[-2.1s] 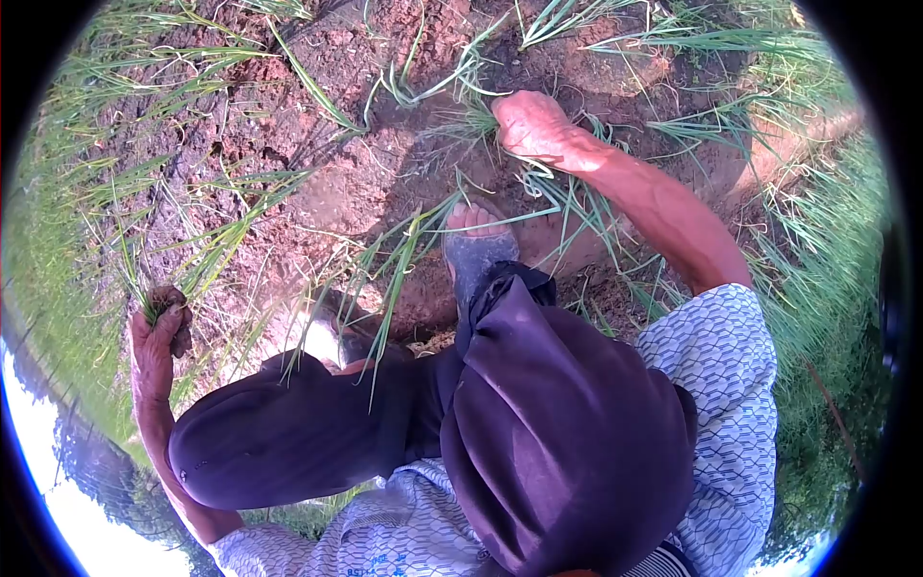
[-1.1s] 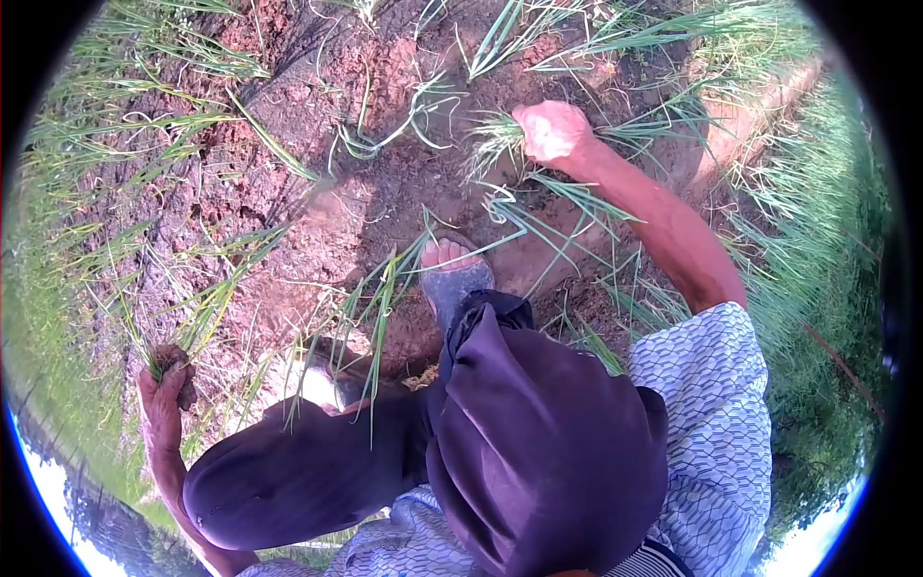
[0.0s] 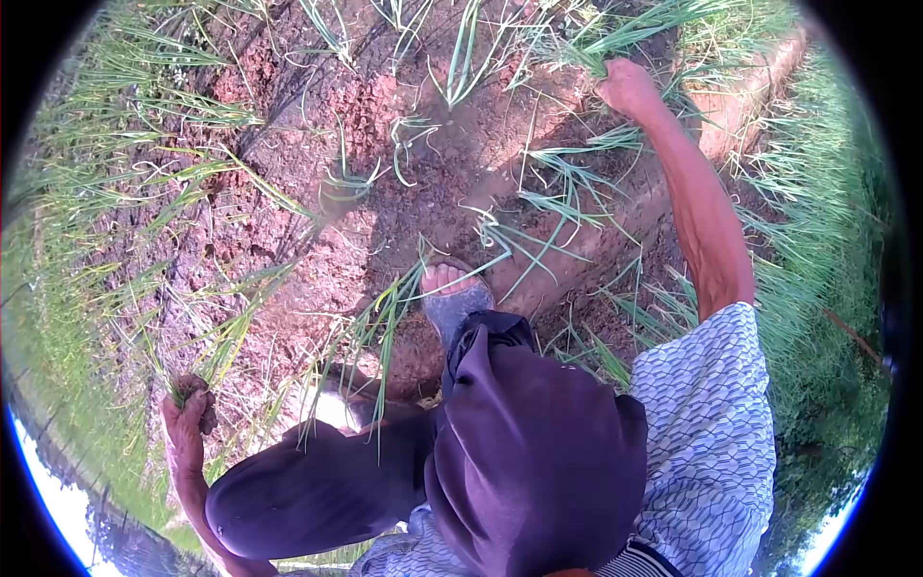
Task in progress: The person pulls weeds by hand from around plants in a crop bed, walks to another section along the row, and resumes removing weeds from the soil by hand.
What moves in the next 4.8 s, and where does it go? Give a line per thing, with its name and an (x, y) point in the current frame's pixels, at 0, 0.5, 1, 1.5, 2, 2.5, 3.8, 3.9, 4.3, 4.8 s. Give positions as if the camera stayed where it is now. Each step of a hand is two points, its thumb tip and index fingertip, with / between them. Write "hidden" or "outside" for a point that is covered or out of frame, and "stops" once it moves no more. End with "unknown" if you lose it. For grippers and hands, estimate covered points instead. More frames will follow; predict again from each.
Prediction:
grassy weed clump with muddy roots: (187, 392) (181, 399) (174, 319) (228, 353) outside hidden hidden hidden hidden hidden
tuft of thin grass weeds: (586, 61) (562, 80) (401, 95) (221, 315) outside hidden hidden hidden hidden hidden
left hand: (198, 391)/(199, 383) (196, 399)/(199, 392) (194, 328)/(204, 322) (161, 331)/(235, 309) unknown
right hand: (596, 81)/(603, 73) (579, 97)/(587, 92) (388, 149)/(378, 141) (237, 357)/(242, 316) outside unknown

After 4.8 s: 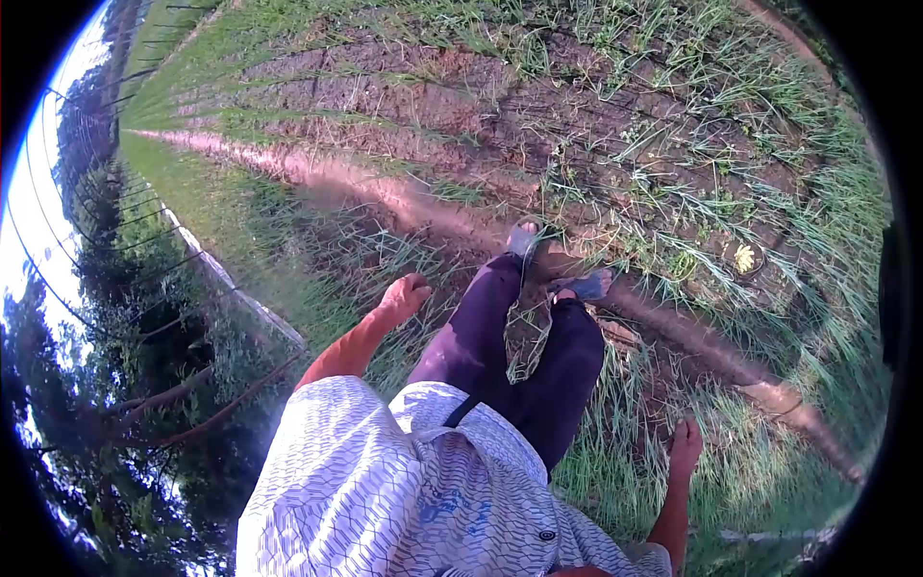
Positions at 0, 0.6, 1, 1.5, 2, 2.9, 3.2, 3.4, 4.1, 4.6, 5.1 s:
bunch of leafy weeds and grass: hidden hidden hidden hidden hidden (595, 161) (575, 158) (562, 148) (556, 147) (553, 136) (551, 126)
left hand: (427, 291)/(424, 282) (439, 221)/(441, 223) (504, 145)/(501, 145) (507, 141)/(497, 137) (523, 140)/(512, 140) stops
right hand: (681, 424)/(680, 420) (623, 280)/(624, 272) (621, 232)/(621, 226) (586, 175)/(582, 174) (573, 173)/(571, 170) (595, 163)/(596, 160) (574, 157)/(575, 154) (564, 149)/(561, 139) (551, 149)/(556, 145) (552, 137)/(551, 131) (550, 126)/(548, 123)

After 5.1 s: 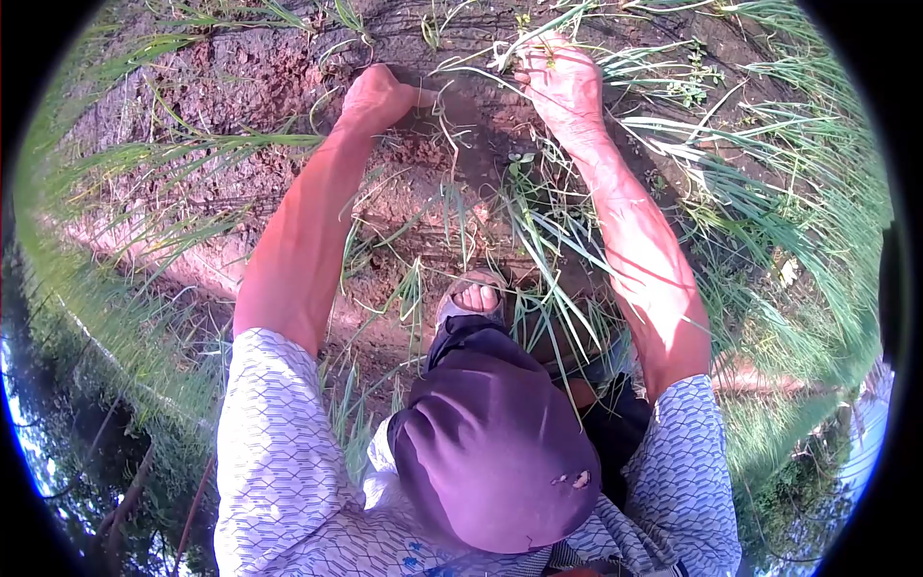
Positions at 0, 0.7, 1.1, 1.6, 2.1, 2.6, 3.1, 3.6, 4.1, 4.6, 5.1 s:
bunch of leafy weeds and grass: (531, 61) (529, 181) (548, 175) (511, 187) (577, 172) (495, 173) (573, 148) (673, 187) (634, 183) (619, 153) (652, 133)
left hand: (432, 99)/(405, 99) (436, 100)/(406, 102) (430, 101)/(398, 101) (433, 97)/(406, 104) (434, 98)/(403, 108) (429, 98)/(404, 99) (432, 101)/(403, 99) (439, 99)/(413, 102) (449, 102)/(432, 100) (439, 97)/(417, 102) (446, 94)/(429, 103)
right hand: (526, 62)/(520, 53) (534, 175)/(518, 158) (550, 176)/(542, 165) (515, 188)/(510, 185) (554, 178)/(551, 172) (505, 187)/(504, 180) (566, 166)/(571, 148) (659, 191)/(676, 182) (638, 181)/(645, 174) (625, 164)/(629, 153) (647, 138)/(653, 132)

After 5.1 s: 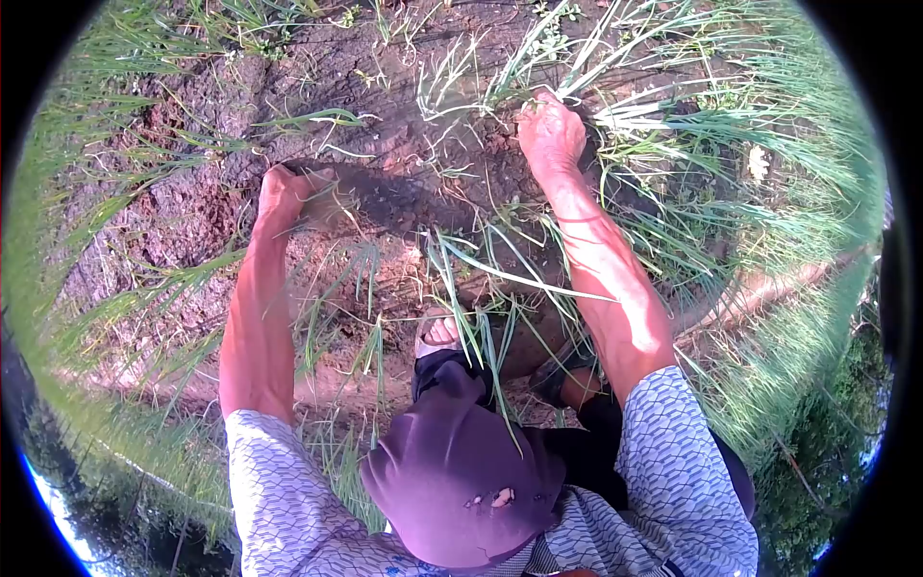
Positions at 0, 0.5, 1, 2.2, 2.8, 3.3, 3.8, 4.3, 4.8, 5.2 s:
bunch of leafy weeds and grass: (529, 105) (621, 82) (603, 76) (560, 2) (526, 45) outside outside outside outside outside
left hand: (329, 170)/(322, 183) (337, 170)/(321, 184) (323, 176)/(304, 187) (326, 173)/(302, 173) (323, 176)/(300, 178) (324, 175)/(301, 179) (323, 175)/(293, 179) stops
right hand: (526, 112)/(531, 103) (625, 64)/(626, 66) (599, 80)/(596, 78) (568, 11)/(576, 17) (535, 41)/(541, 48) outside outside outside outside outside

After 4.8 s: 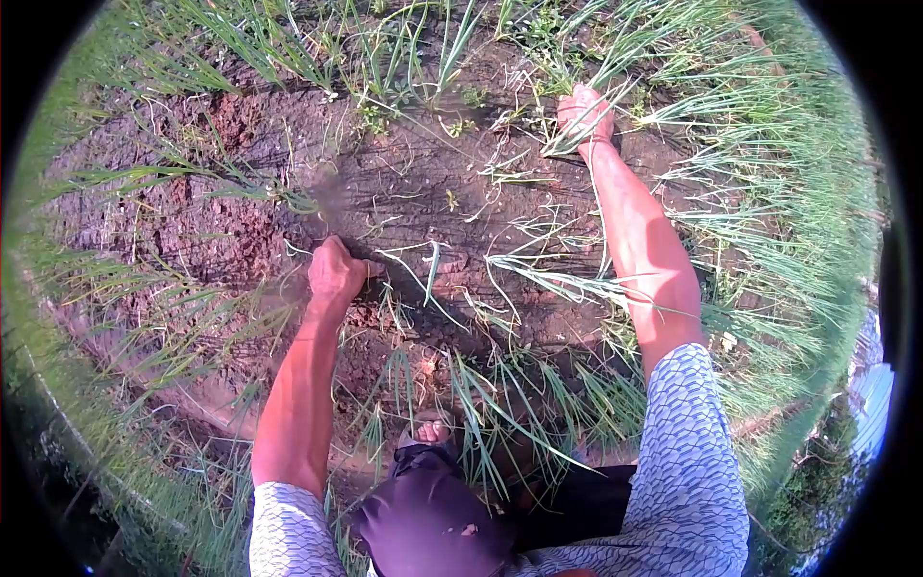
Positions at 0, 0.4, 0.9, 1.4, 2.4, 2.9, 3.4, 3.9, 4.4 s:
bunch of leafy weeds and grass: (567, 87) (569, 87) (540, 88) (525, 105) (463, 129) (467, 90) (420, 163) (386, 104) (371, 112)
right hand: (579, 86)/(579, 93) (568, 86)/(561, 92) (540, 95)/(534, 98) (523, 110)/(512, 110) (465, 132)/(481, 121) (471, 82)/(473, 73) (416, 154)/(432, 154) (404, 106)/(410, 108) (376, 116)/(381, 115)

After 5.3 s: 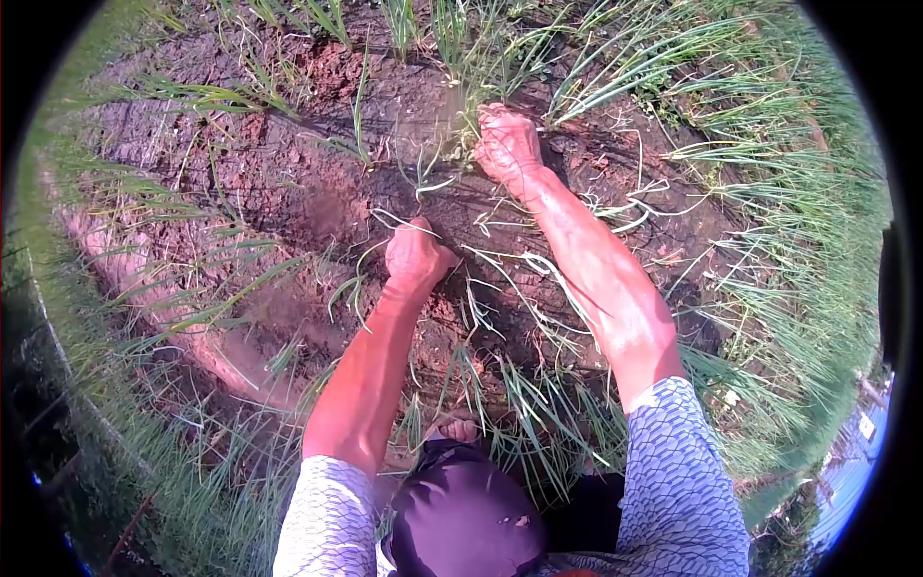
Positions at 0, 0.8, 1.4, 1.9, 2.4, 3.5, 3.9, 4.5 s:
bunch of leafy weeds and grass: (470, 123) (574, 185) (546, 217) (631, 104) (576, 71) (538, 52) (556, 47) (492, 96)
right hand: (475, 137)/(480, 131) (572, 174)/(570, 162) (548, 225)/(560, 214) (616, 105)/(622, 113) (569, 63)/(572, 68) (520, 42)/(520, 37) (535, 52)/(541, 50) (496, 94)/(485, 81)

